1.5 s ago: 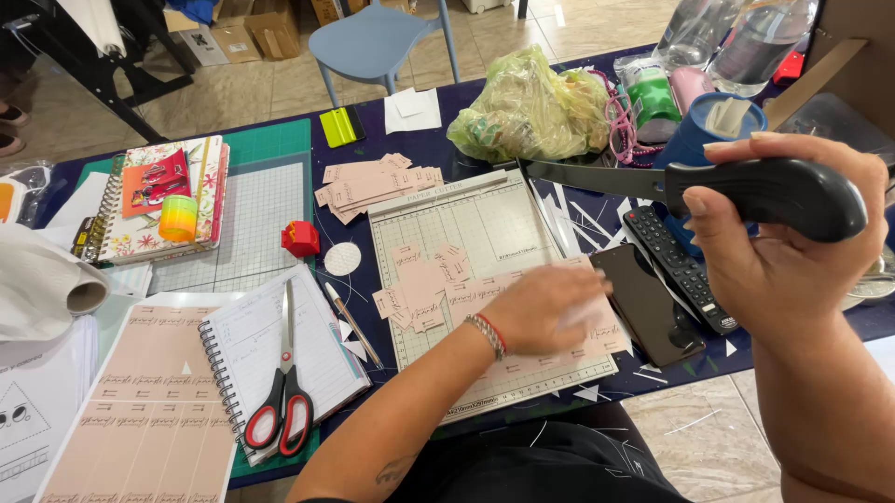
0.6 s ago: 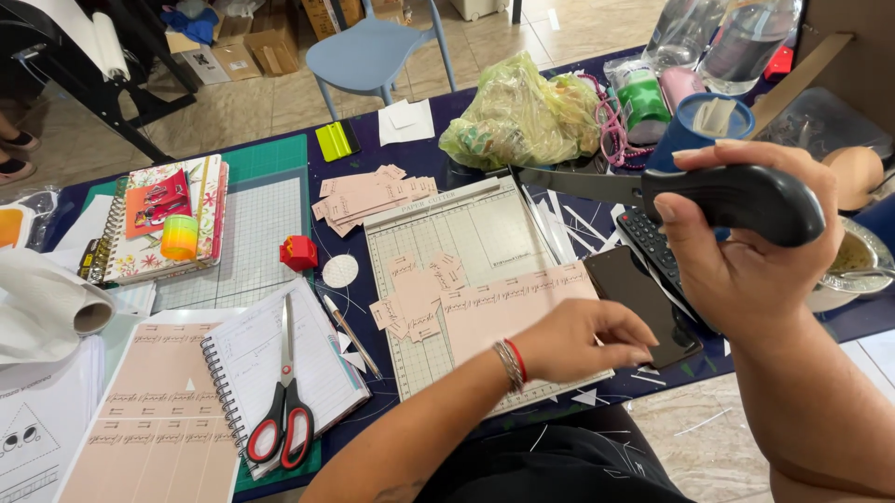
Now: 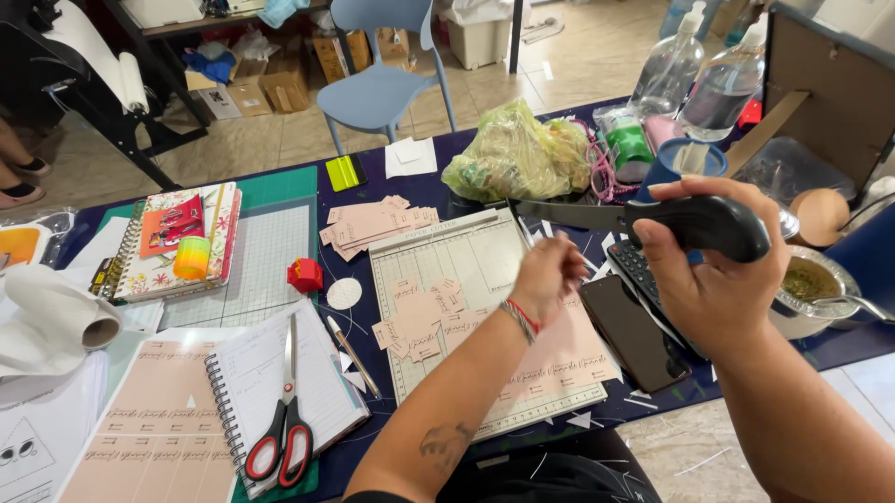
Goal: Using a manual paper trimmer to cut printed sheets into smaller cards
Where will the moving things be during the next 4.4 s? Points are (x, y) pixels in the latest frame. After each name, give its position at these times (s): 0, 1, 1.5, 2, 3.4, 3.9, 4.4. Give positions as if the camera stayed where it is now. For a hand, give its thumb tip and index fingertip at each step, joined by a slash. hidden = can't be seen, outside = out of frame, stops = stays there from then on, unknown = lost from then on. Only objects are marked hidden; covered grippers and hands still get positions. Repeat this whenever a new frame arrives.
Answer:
paper trimmer blade arm with black handle: (638, 221) (637, 224) (641, 226) (645, 234) (610, 356) stops
pink printed paper sheet: (543, 352) (543, 352) (543, 352) (540, 351) (515, 264) stops
left hand: (564, 235)/(574, 249) (650, 325)/(658, 305) (609, 283)/(611, 275) (603, 407)/(596, 366) (558, 329)/(544, 283) stops
right hand: (647, 220)/(693, 191) (640, 220)/(688, 194) (645, 221)/(690, 193) (648, 236)/(692, 213) (628, 408)/(645, 415) stops

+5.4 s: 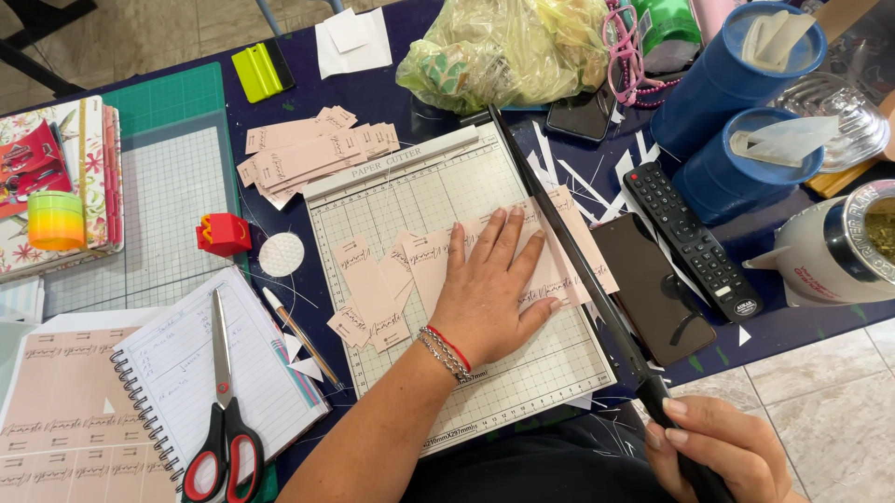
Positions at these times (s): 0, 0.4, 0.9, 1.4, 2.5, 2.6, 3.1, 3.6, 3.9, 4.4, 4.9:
pink printed paper sheet: (506, 263) (507, 263) (506, 263) (497, 270) stops
right hand: (648, 424)/(679, 438) (649, 427)/(679, 438) (649, 421)/(681, 439) (637, 426)/(658, 432) (654, 421)/(683, 438) stops

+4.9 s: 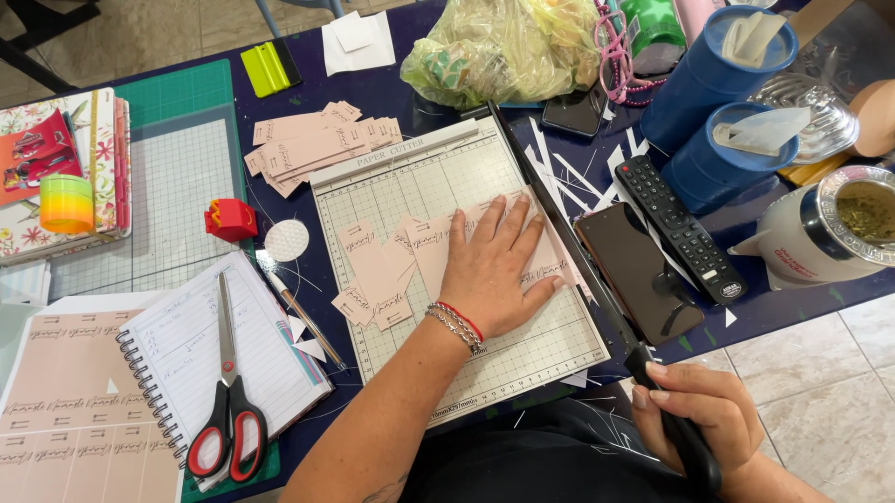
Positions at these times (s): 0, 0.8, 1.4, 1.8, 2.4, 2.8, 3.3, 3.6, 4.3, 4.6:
paper trimmer blade arm with black handle: (615, 323) (615, 325) (612, 328) (611, 327) (682, 227) (680, 218) (684, 218) (693, 224) (703, 236) (657, 288)
pink printed paper sheet: (488, 251) (488, 251) (489, 251) (491, 252) (489, 262) (489, 261) (489, 261) (489, 261) (519, 250) (524, 233)
left hand: (563, 276)/(540, 216) (565, 277)/(542, 214) (567, 278)/(543, 216) (566, 278)/(542, 214) (554, 252)/(544, 210) (568, 153)/(594, 182) (654, 370)/(701, 369) (637, 372)/(680, 371) (531, 280)/(502, 217) (550, 264)/(522, 206)
right hand: (636, 388)/(664, 402) (633, 390)/(661, 401) (629, 394)/(654, 402) (628, 397)/(656, 401) (729, 251)/(780, 238) (732, 227)/(777, 222) (727, 226)/(773, 221) (730, 238)/(778, 235) (722, 264)/(771, 261) (695, 341)/(723, 337)

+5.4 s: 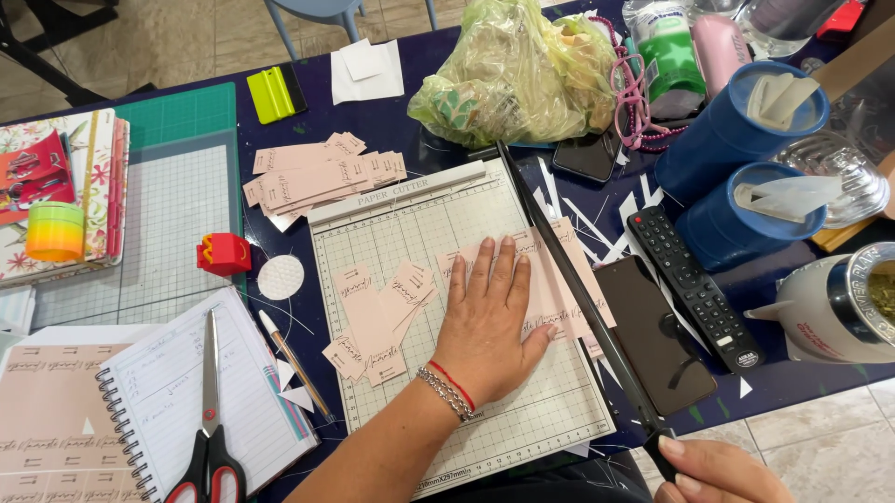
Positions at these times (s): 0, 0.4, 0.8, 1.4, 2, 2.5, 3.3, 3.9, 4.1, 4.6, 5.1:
paper trimmer blade arm with black handle: (629, 384) (630, 387) (630, 386) (626, 386) (624, 387) (624, 389) (640, 410) (643, 402) (643, 399) (641, 395) (635, 394)
pink printed paper sheet: (524, 288) (524, 288) (525, 287) (523, 286) (522, 286) (521, 287) (509, 312) (523, 301) (525, 298) (531, 293) (534, 288)
left hand: (555, 325)/(526, 258) (555, 325)/(525, 258) (555, 325)/(526, 258) (554, 325)/(527, 257) (556, 324)/(535, 260) (557, 325)/(534, 261) (559, 330)/(540, 266) (529, 328)/(502, 258) (546, 319)/(518, 251) (555, 322)/(526, 249) (559, 320)/(529, 248)
right hand: outside/(671, 461) outside/(672, 457) outside/(673, 460) (642, 479)/(673, 473) (654, 475)/(676, 481) (651, 480)/(674, 482) (663, 481)/(695, 497) (674, 468)/(701, 493) (672, 466)/(704, 491) (665, 465)/(693, 484) (657, 466)/(688, 486)

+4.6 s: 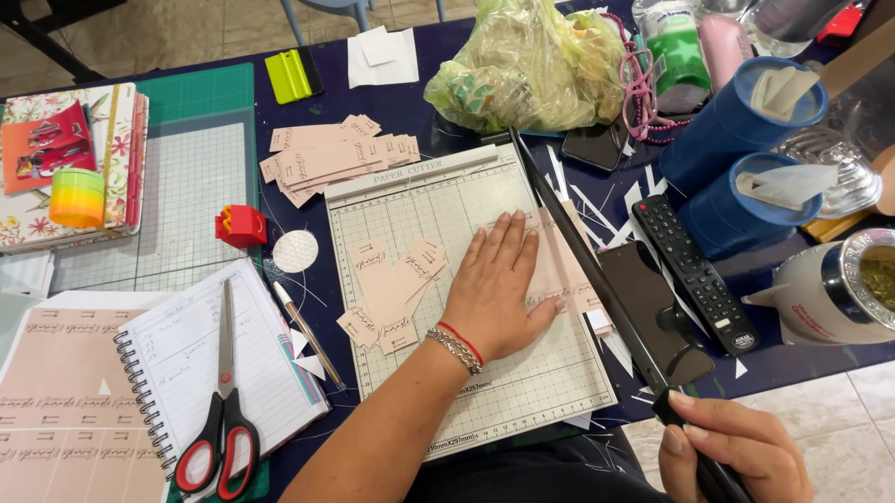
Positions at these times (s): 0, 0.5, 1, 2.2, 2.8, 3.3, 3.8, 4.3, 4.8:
paper trimmer blade arm with black handle: (643, 361) (638, 361) (633, 361) (631, 356) (616, 366) (642, 372) (643, 363) (637, 361) (632, 362)
pink printed paper sheet: (541, 267) (545, 263) (545, 261) (544, 262) (529, 266) (535, 270) (553, 267) (559, 260) (559, 260)
right hand: (665, 424)/(691, 439) (657, 425)/(686, 442) (651, 423)/(677, 442) (649, 424)/(676, 444) (630, 434)/(656, 450) (657, 431)/(687, 447) (663, 416)/(693, 445) (655, 421)/(682, 440) (648, 417)/(677, 446)

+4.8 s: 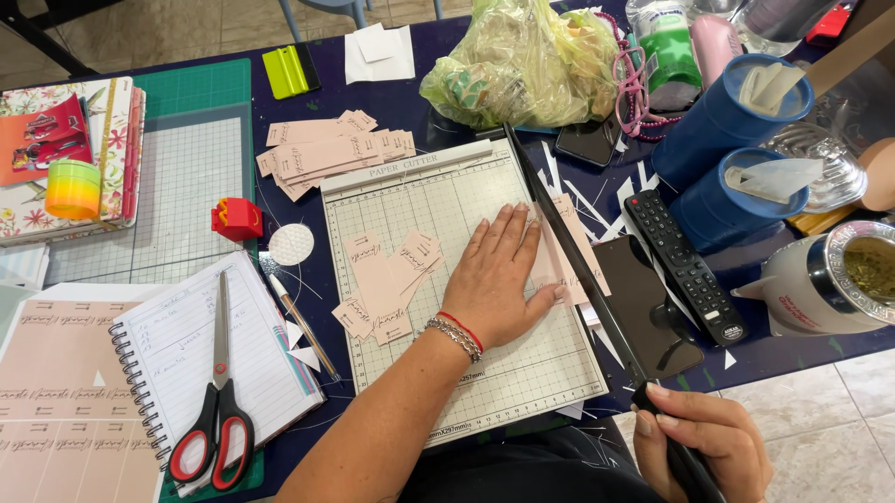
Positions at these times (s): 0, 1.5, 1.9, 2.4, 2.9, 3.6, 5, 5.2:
pink printed paper sheet: (554, 254) (539, 260) (543, 261) (527, 298) (508, 311) (510, 300) (473, 345) (408, 283)
left hand: (562, 287)/(537, 219) (558, 289)/(536, 223) (558, 286)/(541, 222) (523, 328)/(504, 280) (590, 362)/(559, 286) (592, 362)/(563, 283) (491, 395)/(504, 379) (402, 307)/(423, 312)
right hand: (640, 406)/(669, 434) (624, 418)/(647, 436) (626, 426)/(657, 439) (643, 420)/(676, 435) (636, 421)/(663, 440) (624, 424)/(648, 440) (650, 361)/(653, 310) (609, 339)/(595, 267)

